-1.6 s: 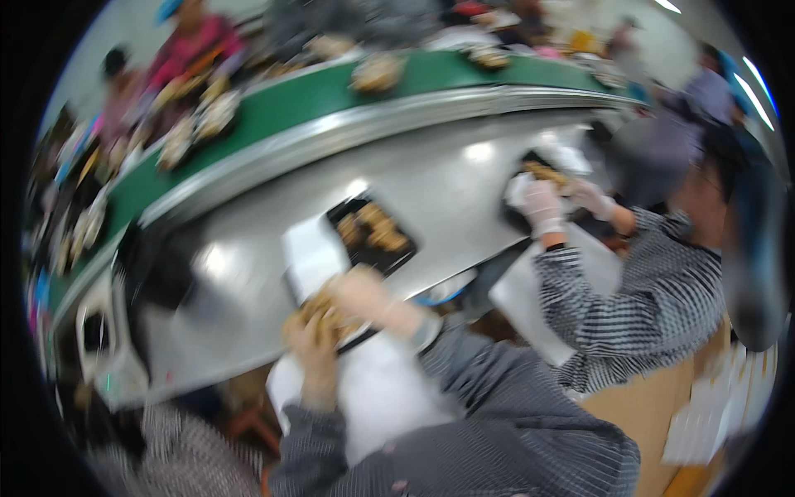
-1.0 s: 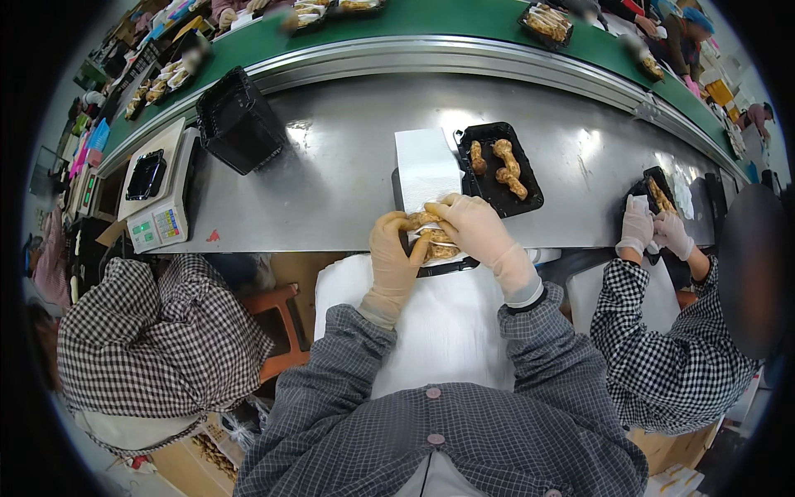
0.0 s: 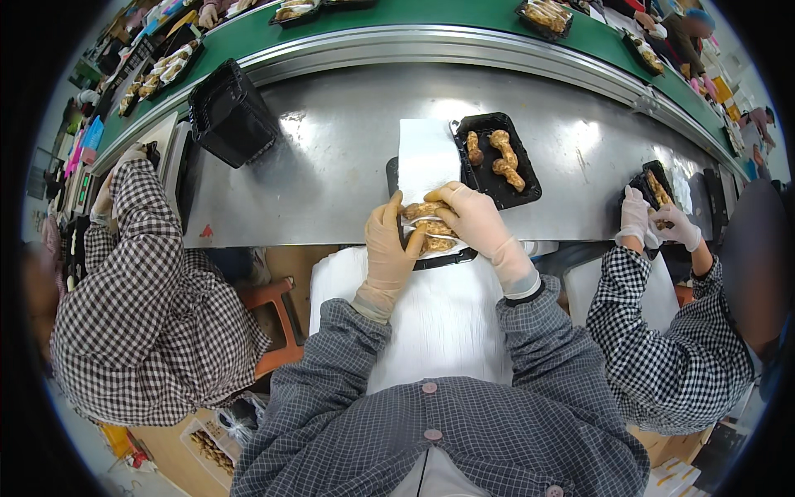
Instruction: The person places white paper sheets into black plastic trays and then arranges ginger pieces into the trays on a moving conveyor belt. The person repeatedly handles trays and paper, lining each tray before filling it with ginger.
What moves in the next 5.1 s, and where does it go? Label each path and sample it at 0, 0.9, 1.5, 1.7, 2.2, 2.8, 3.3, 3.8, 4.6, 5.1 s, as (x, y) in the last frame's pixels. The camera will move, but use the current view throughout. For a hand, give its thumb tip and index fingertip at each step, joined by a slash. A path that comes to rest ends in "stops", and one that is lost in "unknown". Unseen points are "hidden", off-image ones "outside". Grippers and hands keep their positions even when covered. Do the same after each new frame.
ginger piece: (424, 210) (436, 208) (434, 206) (435, 206) (440, 216) stops
ginger piece: (508, 174) (508, 174) (508, 174) (508, 174) (508, 174) (507, 167) (445, 188) (443, 200) stops
left hand: (421, 228)/(397, 194) (418, 210)/(416, 204) (415, 210)/(417, 205) (412, 208)/(419, 202) (413, 207)/(419, 200) (418, 208)/(419, 201) (422, 210)/(419, 203) (424, 211)/(422, 194) stops
right hand: (435, 211)/(431, 200) (459, 188)/(449, 188) (467, 203)/(457, 202) (459, 203)/(453, 199) (457, 203)/(450, 195) (501, 170)/(505, 157) (458, 193)/(450, 171) (454, 206)/(446, 189) (454, 175)/(457, 147) (446, 201)/(441, 191)

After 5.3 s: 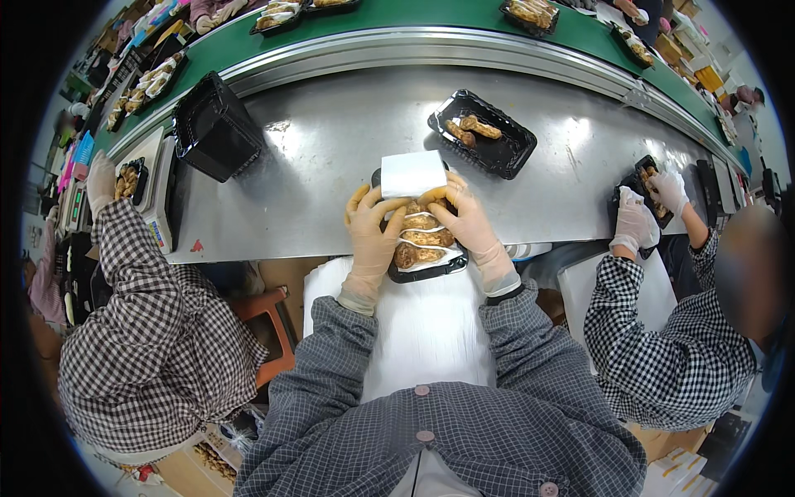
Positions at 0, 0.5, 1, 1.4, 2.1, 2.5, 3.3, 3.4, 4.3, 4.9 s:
white paper strip: (412, 179) (412, 176) (421, 179) (422, 178) (421, 161) (416, 167) (411, 176) (411, 178) (412, 181) (422, 184)
ginger piece: (479, 127) (479, 127) (481, 127) (488, 118) (410, 185) (408, 196) (413, 197) (416, 196) (414, 199) (420, 193)
left hand: (398, 212)/(401, 202) (388, 208)/(400, 197) (397, 212)/(401, 203) (402, 214)/(405, 203) (404, 212)/(402, 206) (405, 212)/(393, 196) (391, 197)/(385, 185) (389, 192)/(387, 182) (392, 192)/(397, 183) (401, 192)/(402, 183)
right hand: (430, 208)/(426, 201) (432, 206)/(429, 187) (477, 150)/(476, 141) (492, 131)/(495, 121) (423, 187)/(417, 173) (419, 194)/(416, 185) (437, 178)/(426, 174) (437, 182)/(423, 177) (435, 182)/(427, 176) (467, 138)/(472, 131)

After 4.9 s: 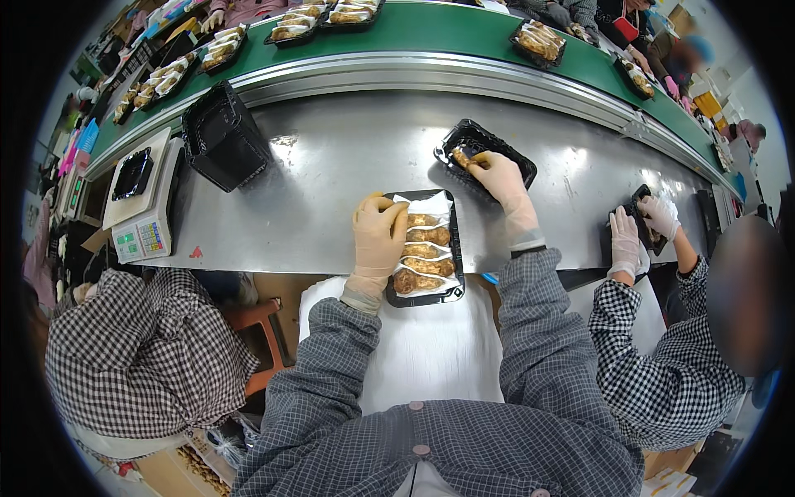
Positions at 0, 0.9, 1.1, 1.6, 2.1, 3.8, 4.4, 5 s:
white paper strip: (425, 207) (423, 239) (420, 235) (425, 263) (412, 236) hidden hidden hidden
ginger piece: (422, 220) (422, 220) (422, 220) (414, 217) (407, 214) hidden hidden hidden
small ginger piece: (465, 159) (420, 203) (418, 199) (413, 199) (408, 199) hidden hidden hidden
white paper sheet: (429, 352) (429, 352) (429, 352) (429, 352) (429, 352) (373, 320) (300, 381) (277, 367)
left hand: (404, 213)/(405, 206) (401, 206)/(395, 199) (396, 206)/(390, 187) (440, 232)/(419, 184) (338, 219)/(311, 194) (215, 305)/(209, 281) (254, 388)/(272, 386) (210, 333)/(211, 303)
right hand: (470, 164)/(475, 158) (436, 206)/(428, 192) (474, 225)/(469, 202) (438, 284)/(448, 264) (449, 278)/(442, 257) (319, 379)/(318, 373) (301, 329)/(296, 327) (267, 350)/(256, 343)

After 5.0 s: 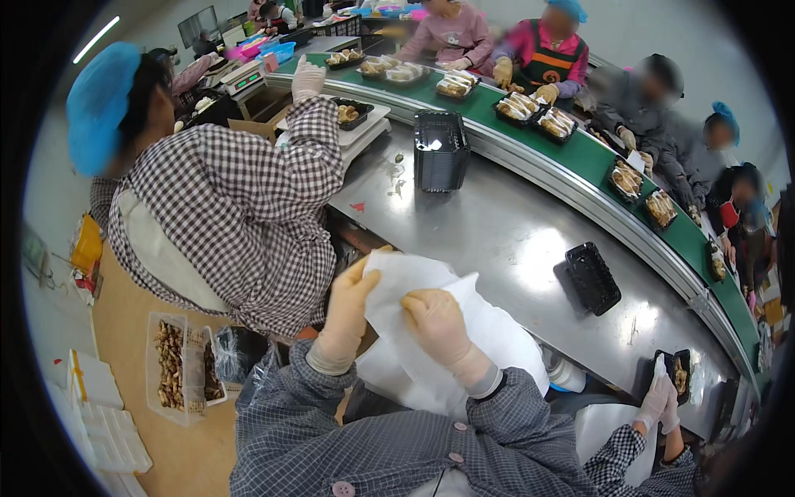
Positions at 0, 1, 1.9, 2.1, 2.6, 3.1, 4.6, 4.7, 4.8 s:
white paper sheet: (429, 326) (436, 299) (462, 240) (445, 241) (421, 251) (446, 245) (462, 213) (462, 213) (443, 234)
left hand: (377, 272)/(388, 253) (453, 300)/(439, 219) (477, 250)/(479, 239) (467, 211)/(474, 206) (419, 190)/(434, 175) (469, 247)/(484, 217) (446, 206)/(447, 183) (435, 207)/(436, 184) (402, 208)/(401, 184)
right hand: (407, 314)/(406, 303) (441, 291)/(443, 284) (473, 264)/(481, 219) (446, 275)/(442, 251) (451, 296)/(441, 283) (450, 279)/(446, 277) (495, 262)/(492, 251) (505, 264)/(501, 255) (547, 282)/(542, 276)

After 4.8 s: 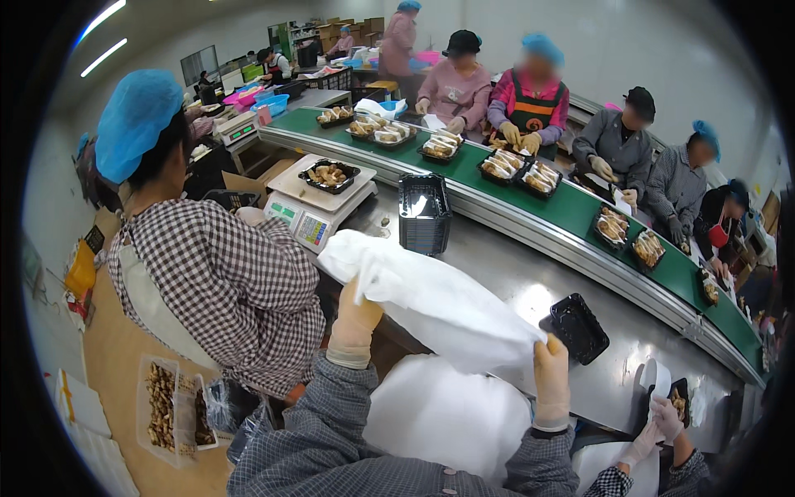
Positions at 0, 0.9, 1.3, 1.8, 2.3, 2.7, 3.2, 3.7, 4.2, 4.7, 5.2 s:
black plastic tray: (579, 328) (579, 328) (579, 328) (579, 328) (579, 328) (579, 328) (579, 328) (565, 320) (488, 341) stops
white paper sheet: (429, 302) (484, 310) (507, 293) (470, 349) (510, 333) (536, 332) (543, 323) (575, 313) (497, 323) (500, 319) (497, 340)
left hand: (389, 278)/(388, 255) (490, 317)/(486, 289) (481, 352)/(484, 321) (455, 346)/(467, 336) (497, 333)/(500, 319) (527, 332)/(529, 325) (540, 330)/(537, 326) (538, 346)/(531, 331) (480, 315)/(469, 304) (496, 330)/(499, 303) (499, 345)/(505, 324)
right hand: (532, 342)/(526, 336) (484, 321)/(483, 313) (506, 299)/(505, 290) (496, 334)/(485, 323) (541, 334)/(563, 303) (564, 358)/(567, 338) (540, 352)/(574, 323) (585, 325)/(587, 299) (502, 340)/(513, 311) (482, 339)/(504, 317) (517, 349)/(529, 332)

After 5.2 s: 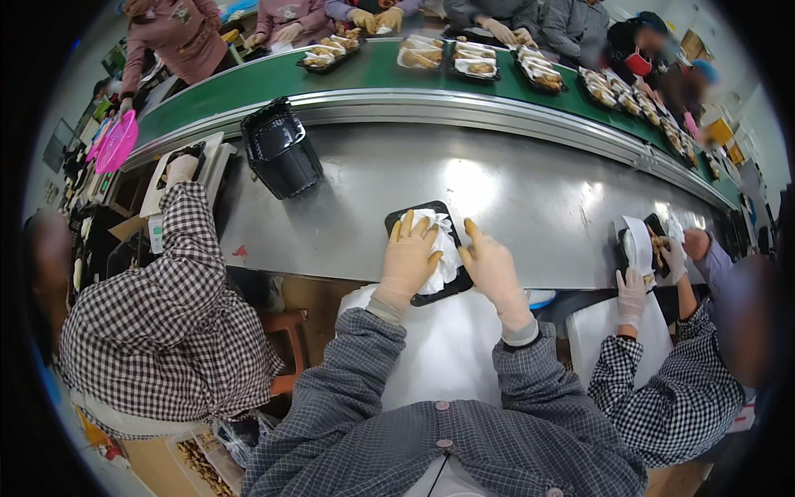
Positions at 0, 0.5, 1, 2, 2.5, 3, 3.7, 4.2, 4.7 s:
black plastic tray: (429, 252) (430, 258) (429, 256) (386, 253) (384, 252) (401, 254) hidden hidden (377, 266)
white paper sheet: (434, 248) (422, 257) (425, 251) (390, 240) (386, 233) (410, 260) hidden hidden (391, 255)
black plastic tray: hidden hidden (264, 132) (264, 132) (264, 132) (264, 132) (273, 110) (259, 105) (703, 159)
left hand: (438, 253)/(435, 227) (430, 262)/(439, 240) (427, 259)/(427, 235) (400, 260)/(400, 231) (402, 275)/(394, 230) (404, 272)/(415, 242) (417, 276)/(406, 243) (399, 263)/(387, 239) (389, 279)/(391, 234)
right hand: (459, 253)/(465, 228) (438, 266)/(429, 237) (445, 304)/(449, 294) (408, 249)/(411, 231) (397, 247)/(400, 233) (408, 227)/(411, 222) (268, 151)/(274, 142) (250, 132)/(257, 132) (687, 162)/(687, 165)

